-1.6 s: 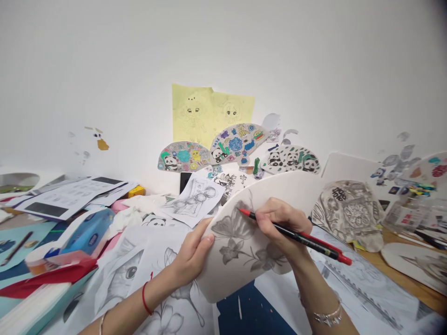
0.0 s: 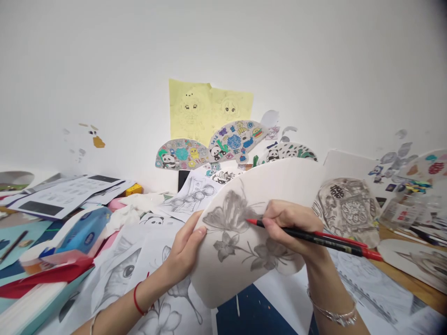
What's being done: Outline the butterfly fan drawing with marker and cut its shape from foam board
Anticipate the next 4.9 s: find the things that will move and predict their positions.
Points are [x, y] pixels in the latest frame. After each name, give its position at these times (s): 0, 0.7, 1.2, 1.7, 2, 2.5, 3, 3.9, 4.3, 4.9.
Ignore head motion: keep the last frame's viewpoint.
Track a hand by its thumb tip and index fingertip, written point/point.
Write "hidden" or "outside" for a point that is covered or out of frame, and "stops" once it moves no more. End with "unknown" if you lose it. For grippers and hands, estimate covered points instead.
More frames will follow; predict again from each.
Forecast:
white fan with butterfly and flower drawing: [250, 228] [250, 224] [250, 222] [250, 221] [250, 222] [249, 221] [242, 240] [243, 240] [206, 179] [224, 183]
black and red pen: [313, 238] [321, 236] [330, 234] [321, 238] [319, 238] [323, 238] [302, 232] [292, 239] [288, 198] [297, 198]
left hand: [203, 223]/[213, 210] [200, 222]/[210, 208] [200, 223]/[209, 207] [200, 221]/[209, 206] [199, 222]/[209, 206] [200, 222]/[210, 207] [213, 223]/[224, 211] [210, 220]/[220, 206] [177, 200]/[172, 186] [212, 235]/[218, 217]
right hand: [266, 219]/[285, 236] [272, 218]/[290, 235] [280, 217]/[298, 232] [272, 220]/[290, 237] [271, 222]/[288, 238] [274, 221]/[290, 235] [265, 218]/[275, 221] [261, 223]/[273, 234] [273, 183]/[282, 185] [272, 186]/[287, 187]

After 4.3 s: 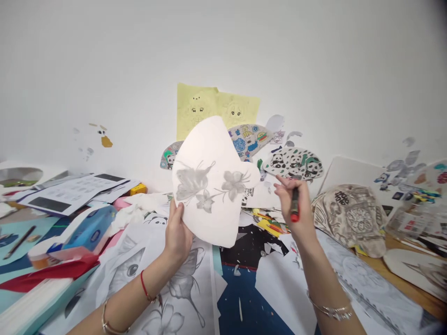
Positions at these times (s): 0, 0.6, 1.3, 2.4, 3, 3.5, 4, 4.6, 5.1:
white fan with butterfly and flower drawing: [212, 181] [230, 186] [242, 195] [243, 193] [245, 192] [243, 193] [244, 193] [243, 194] [212, 209]
black and red pen: [295, 203] [303, 204] [342, 254] [302, 241] [301, 236] [299, 238] [300, 239] [301, 238] [316, 201]
left hand: [184, 201]/[178, 187] [217, 237]/[223, 219] [235, 253]/[238, 242] [235, 254]/[239, 239] [234, 254]/[239, 237] [235, 255]/[239, 239] [235, 256]/[239, 239] [234, 256]/[239, 240] [176, 205]/[178, 198]
right hand: [280, 188]/[288, 190] [278, 190]/[293, 192] [314, 218]/[296, 208] [269, 220]/[279, 229] [270, 214]/[276, 224] [270, 214]/[274, 226] [270, 216]/[277, 226] [271, 217]/[279, 223] [291, 192]/[305, 187]

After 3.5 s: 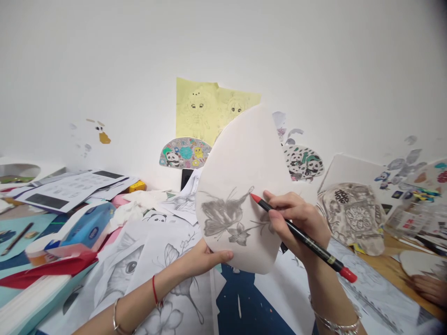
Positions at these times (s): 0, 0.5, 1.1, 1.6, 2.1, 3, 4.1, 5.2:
white fan with butterfly and flower drawing: [244, 191] [244, 191] [244, 191] [212, 207] [214, 199] [219, 210] [218, 186] [247, 192]
black and red pen: [302, 236] [303, 237] [304, 236] [318, 200] [269, 209] [280, 202] [286, 204] [287, 244]
small white eraser: hidden hidden hidden hidden hidden hidden [269, 192] [258, 205]
left hand: [235, 253]/[239, 237] [235, 254]/[239, 237] [234, 254]/[239, 238] [175, 202]/[177, 195] [172, 196]/[170, 187] [173, 203]/[177, 200] [196, 213]/[194, 204] [219, 249]/[221, 248]
right hand: [271, 212]/[276, 224] [271, 214]/[278, 224] [273, 215]/[281, 222] [293, 190]/[307, 185] [252, 209]/[259, 205] [264, 203]/[269, 201] [270, 202]/[275, 199] [259, 211]/[277, 232]

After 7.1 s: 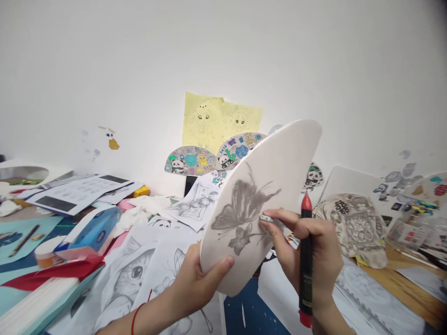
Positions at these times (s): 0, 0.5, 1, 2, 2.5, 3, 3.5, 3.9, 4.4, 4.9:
white fan with butterfly and flower drawing: [257, 200] [259, 202] [231, 203] [209, 219] [249, 211] [278, 205] [272, 204] stops
black and red pen: [306, 261] [310, 254] [277, 273] [267, 229] [296, 226] [314, 226] [311, 221] [296, 241] [248, 277] [254, 285]
small white eraser: [266, 219] [277, 213] hidden hidden hidden hidden hidden hidden hidden hidden
left hand: [232, 256]/[239, 245] [231, 253]/[233, 245] [189, 204]/[186, 192] [183, 213]/[184, 198] [185, 214]/[181, 209] [188, 235]/[189, 233] [188, 234]/[189, 233] [198, 225]/[195, 226] [238, 314]/[236, 316] [237, 314]/[236, 316]
right hand: [268, 224]/[294, 240] [274, 219]/[305, 233] [256, 257]/[262, 269] [261, 226]/[267, 228] [281, 222]/[289, 223] [310, 224]/[312, 225] [305, 221]/[316, 220] [284, 233]/[291, 233] [251, 287]/[245, 288] [254, 286]/[243, 278]

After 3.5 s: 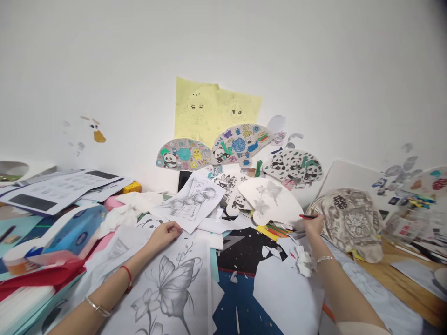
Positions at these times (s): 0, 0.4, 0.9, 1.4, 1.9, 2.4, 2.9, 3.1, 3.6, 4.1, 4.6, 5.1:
black and red pen: [309, 217] [294, 240] [242, 279] [249, 287] [246, 295] [260, 297] [260, 302] [261, 298] [265, 294] [270, 291] [265, 298] [260, 302]
left hand: [179, 233]/[181, 232] [190, 224]/[186, 225] [231, 320]/[229, 323] [231, 320]/[229, 322] [232, 314]/[229, 320] [233, 291]/[232, 292] [232, 293]/[225, 299] [231, 292]/[223, 298] [231, 285]/[232, 284] [231, 288]/[237, 289] [232, 287]/[228, 291] [231, 295]/[230, 301]
right hand: [303, 217]/[314, 216] [282, 232]/[289, 231] [246, 290]/[239, 291] [249, 288]/[238, 280] [242, 287]/[239, 291] [236, 292]/[248, 279] [238, 295]/[245, 284] [240, 293]/[245, 284] [244, 292]/[251, 281] [250, 283]/[255, 279] [243, 295]/[250, 285] [237, 300]/[246, 286]

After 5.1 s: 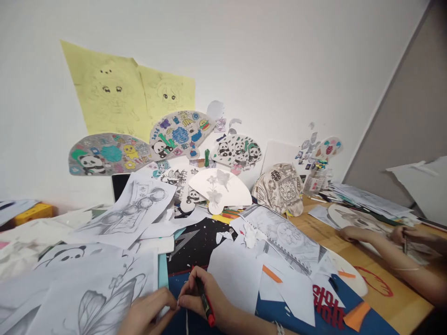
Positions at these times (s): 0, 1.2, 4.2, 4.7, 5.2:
white fan with butterfly and flower drawing: [219, 188] [219, 188] [206, 222] [183, 288] outside
black and red pen: [204, 300] [213, 297] hidden outside [234, 324]
red double-happiness cutout: [329, 308] [329, 308] hidden outside [219, 328]
left hand: [176, 306]/[174, 313] [176, 304]/[169, 312] [185, 248]/[180, 254] unknown
right hand: [176, 313]/[192, 289] [180, 304]/[190, 293] unknown

